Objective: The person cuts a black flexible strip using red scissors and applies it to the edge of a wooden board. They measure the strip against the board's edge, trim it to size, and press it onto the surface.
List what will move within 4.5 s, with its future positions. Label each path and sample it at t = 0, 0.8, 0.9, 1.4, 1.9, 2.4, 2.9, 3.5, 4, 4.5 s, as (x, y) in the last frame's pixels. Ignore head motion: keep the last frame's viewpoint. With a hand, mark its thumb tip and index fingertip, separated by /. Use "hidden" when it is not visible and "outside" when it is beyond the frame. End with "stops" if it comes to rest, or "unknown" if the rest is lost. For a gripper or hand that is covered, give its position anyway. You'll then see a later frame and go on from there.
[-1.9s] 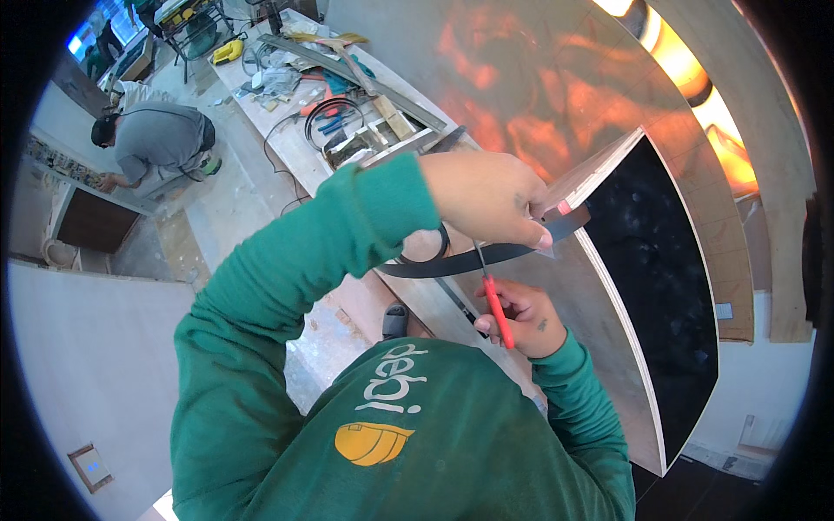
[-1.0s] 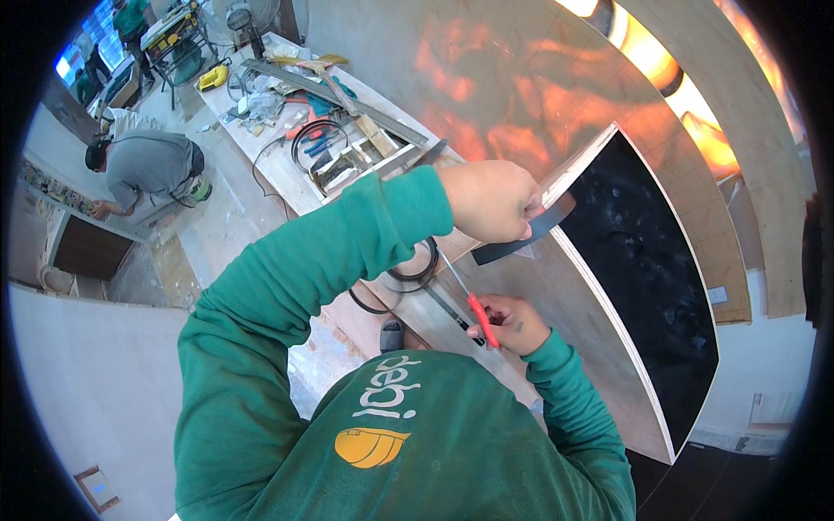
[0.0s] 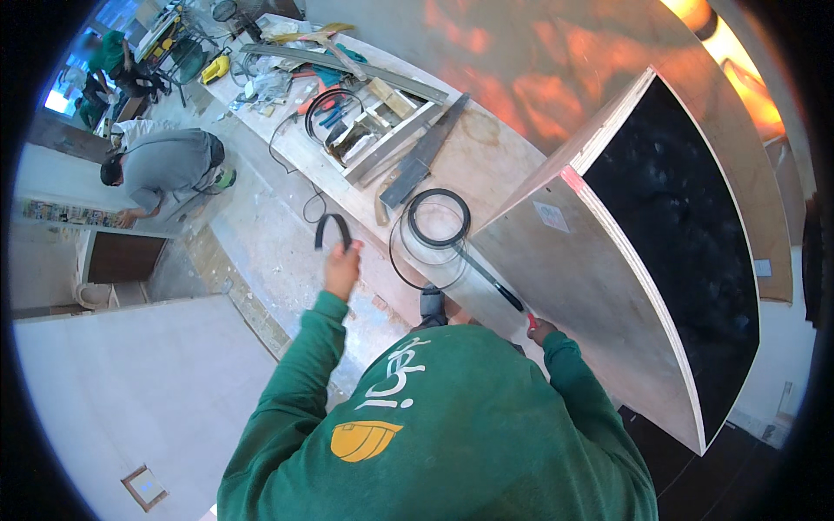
red-handled scissors: (530, 319) hidden hidden hidden hidden hidden hidden (555, 342) stops
black edge-banding strip: (339, 221) (501, 263) (498, 257) (504, 277) (536, 289) (778, 287) (804, 228) (778, 277) (766, 273) (782, 268)
black edge-banding strip: (396, 270) (396, 270) (396, 270) (396, 270) (379, 225) (307, 107) hidden hidden hidden (797, 332)
left hand: (357, 243)/(360, 248) (477, 330)/(487, 322) (480, 320)/(491, 306) (466, 300)/(470, 292) (457, 273)/(462, 263) (362, 118)/(369, 106) unknown
right hand: (525, 334)/(531, 322) (504, 285)/(501, 278) (499, 281)/(501, 280) (512, 308)/(517, 308) (537, 308)/(539, 298) unknown

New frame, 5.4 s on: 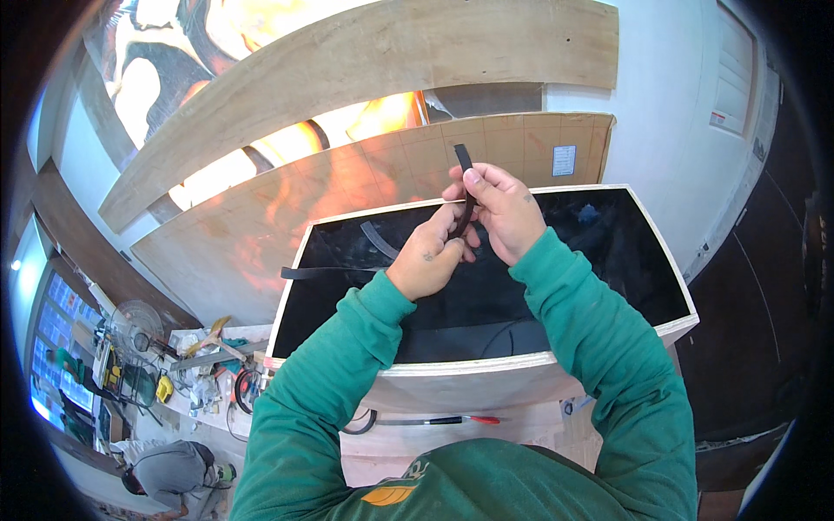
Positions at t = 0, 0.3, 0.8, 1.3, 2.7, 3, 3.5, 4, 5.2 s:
black edge-banding strip: (468, 195) (460, 180) (463, 175) (465, 178) (464, 177) (461, 176) (465, 176) (455, 200) (425, 188)
black edge-banding strip: (378, 240) (378, 243) (360, 261) (362, 254) (352, 251) (348, 251) (351, 253) (445, 214) (438, 189)
left hand: (464, 241)/(478, 215) (467, 223)/(474, 219) (472, 230)/(473, 210) (471, 230)/(476, 222) (464, 222)/(474, 216) (465, 222)/(473, 206) (470, 228)/(477, 211) (436, 216)/(446, 225) (428, 211)/(422, 175)
right hand: (470, 176)/(455, 177) (463, 184)/(452, 187) (462, 184)/(454, 153) (461, 189)/(452, 161) (461, 187)/(460, 165) (460, 187)/(459, 173) (464, 185)/(463, 175) (468, 172)/(455, 181) (464, 187)/(447, 193)

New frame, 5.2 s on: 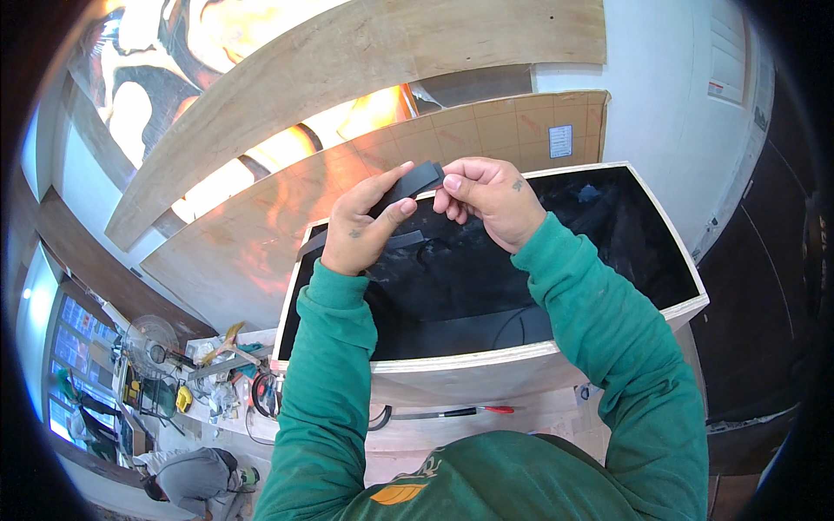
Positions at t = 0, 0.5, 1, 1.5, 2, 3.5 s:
red-handled scissors: (496, 409) (496, 409) (496, 409) (496, 409) (496, 409) (511, 429)
black edge-banding strip: (409, 182) (405, 184) (402, 183) (399, 184) (385, 177) hidden
black edge-banding strip: (427, 181) (430, 179) (433, 173) (429, 180) (410, 171) hidden
left hand: (415, 205)/(407, 169) (413, 206)/(407, 171) (411, 205)/(405, 169) (407, 206)/(401, 185) (393, 195)/(382, 181) (402, 190)/(395, 173)
right hand: (448, 177)/(432, 185) (448, 178)/(435, 184) (452, 173)/(444, 181) (454, 180)/(440, 182) (461, 176)/(443, 168) (504, 423)/(503, 414)

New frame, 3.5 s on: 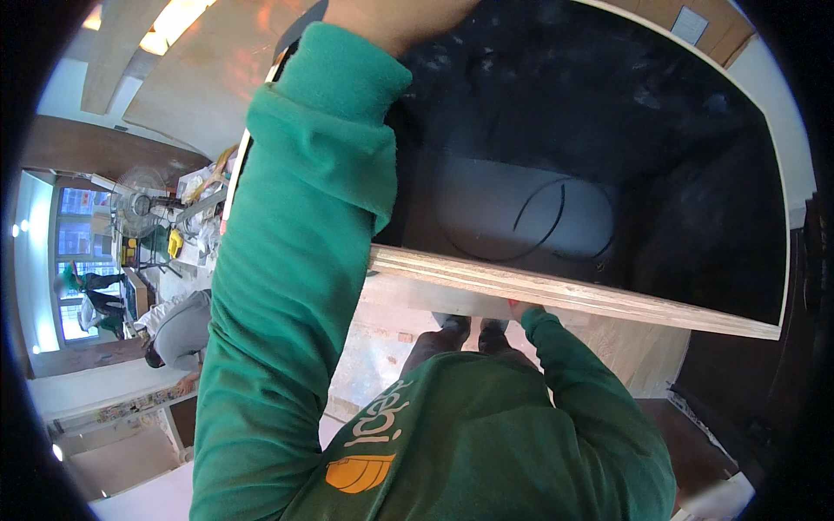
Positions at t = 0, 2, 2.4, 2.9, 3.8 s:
red-handled scissors: (512, 305) (400, 328) (456, 322) (504, 359) (497, 340)
black edge-banding strip: hidden (247, 349) (259, 343) stops
black edge-banding strip: hidden (262, 331) (274, 323) (274, 323) (282, 324)
left hand: outside (266, 365)/(252, 345) (276, 356)/(261, 335) (279, 355)/(263, 334) (286, 361)/(267, 339)
right hand: (509, 299)/(511, 287) (407, 393)/(388, 343) (458, 377)/(445, 350) (510, 398)/(488, 372) (505, 399)/(483, 358)

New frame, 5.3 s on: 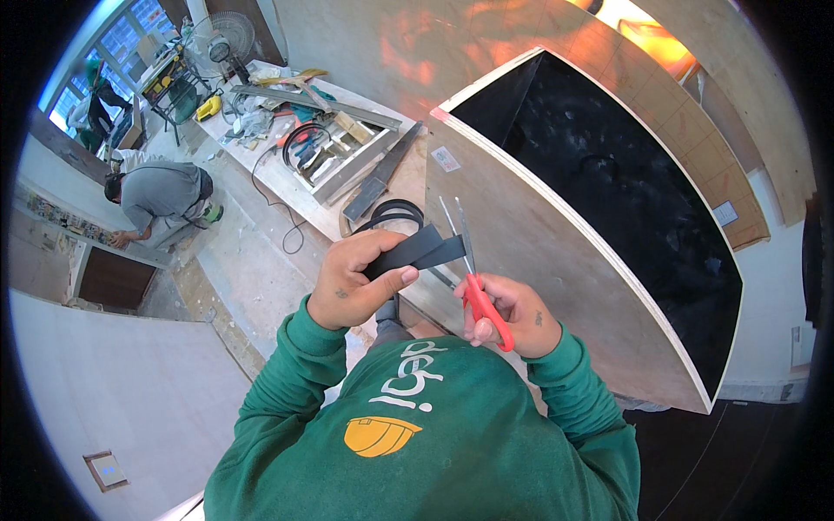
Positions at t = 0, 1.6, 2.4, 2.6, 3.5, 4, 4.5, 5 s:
right hand: (470, 332)/(459, 295) (469, 326)/(456, 287) (467, 323)/(456, 288) (466, 321)/(456, 287) (468, 324)/(457, 278) (467, 323)/(457, 284) stops

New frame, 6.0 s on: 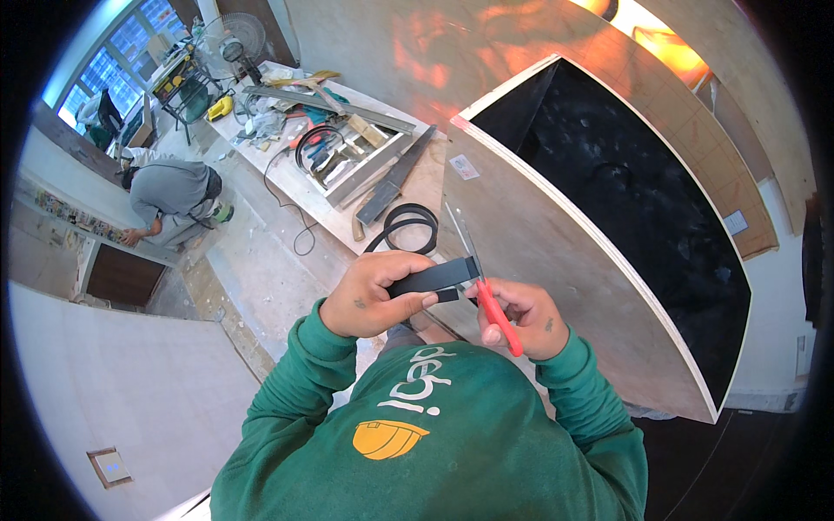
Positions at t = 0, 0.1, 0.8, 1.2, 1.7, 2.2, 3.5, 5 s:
red-handled scissors: (486, 290) (485, 291) (485, 282) (494, 295) (510, 354) (511, 365) (717, 354) (711, 404)
black edge-banding strip: (427, 279) (426, 279) (424, 278) (409, 259) (364, 194) (379, 199) (381, 155) (425, 171)
black edge-banding strip: (467, 270) (465, 270) (460, 268) (442, 248) (386, 185) (402, 189) (398, 153) (442, 175)
left hand: (431, 302)/(438, 278) (431, 302)/(437, 279) (428, 300)/(431, 276) (419, 283)/(416, 261) (383, 211)/(374, 196) (400, 217)/(384, 192) (392, 173)/(389, 160) (437, 195)/(434, 175)
right hand: (481, 339)/(468, 292) (481, 338)/(468, 291) (475, 327)/(468, 288) (486, 322)/(489, 305) (506, 367)/(508, 364) (506, 376)/(510, 371) (714, 399)/(730, 374) (720, 408)/(728, 407)

